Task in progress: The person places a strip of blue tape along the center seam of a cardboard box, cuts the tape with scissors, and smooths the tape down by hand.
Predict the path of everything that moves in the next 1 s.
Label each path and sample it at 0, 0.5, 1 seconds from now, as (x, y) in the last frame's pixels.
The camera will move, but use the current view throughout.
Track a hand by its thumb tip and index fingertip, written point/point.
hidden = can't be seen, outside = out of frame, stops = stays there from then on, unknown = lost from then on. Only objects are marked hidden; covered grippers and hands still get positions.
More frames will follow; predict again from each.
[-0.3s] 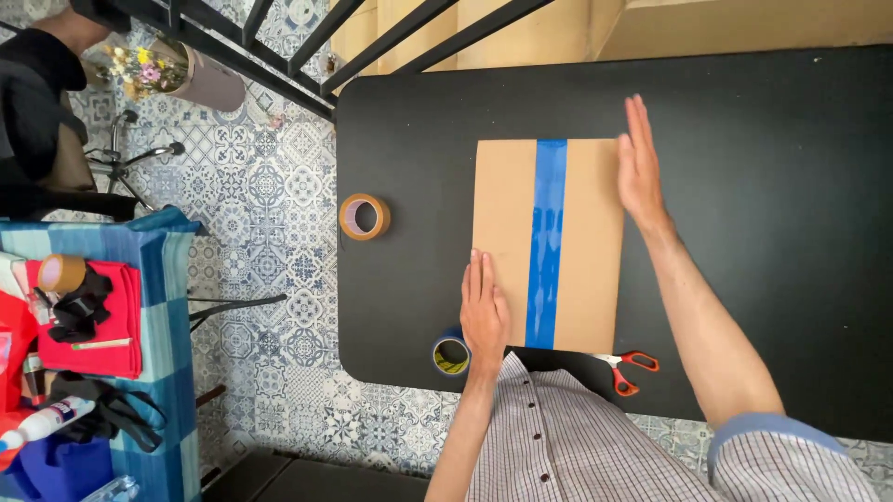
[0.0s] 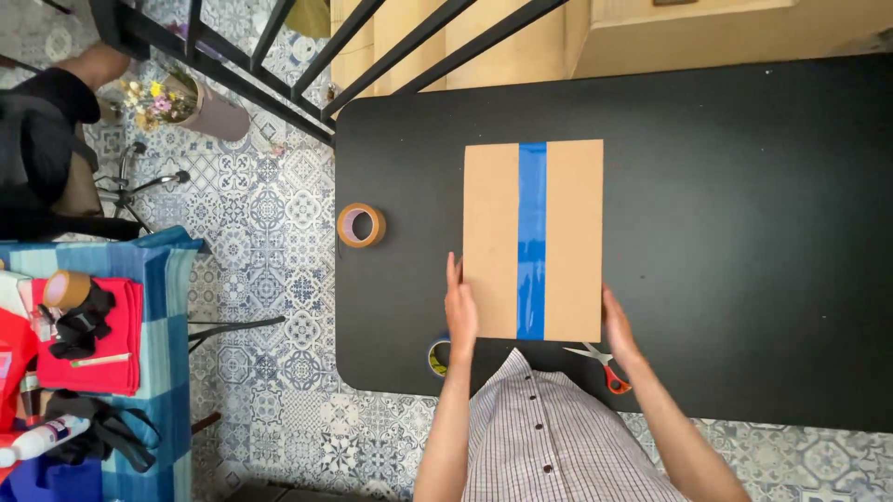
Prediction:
cardboard box with blue tape: (533, 240) (537, 243) (687, 362)
left hand: (464, 290)/(447, 254) (465, 299)/(478, 292) (582, 392)/(594, 357)
right hand: (610, 285)/(599, 272) (615, 307)/(603, 286) (705, 465)/(691, 431)

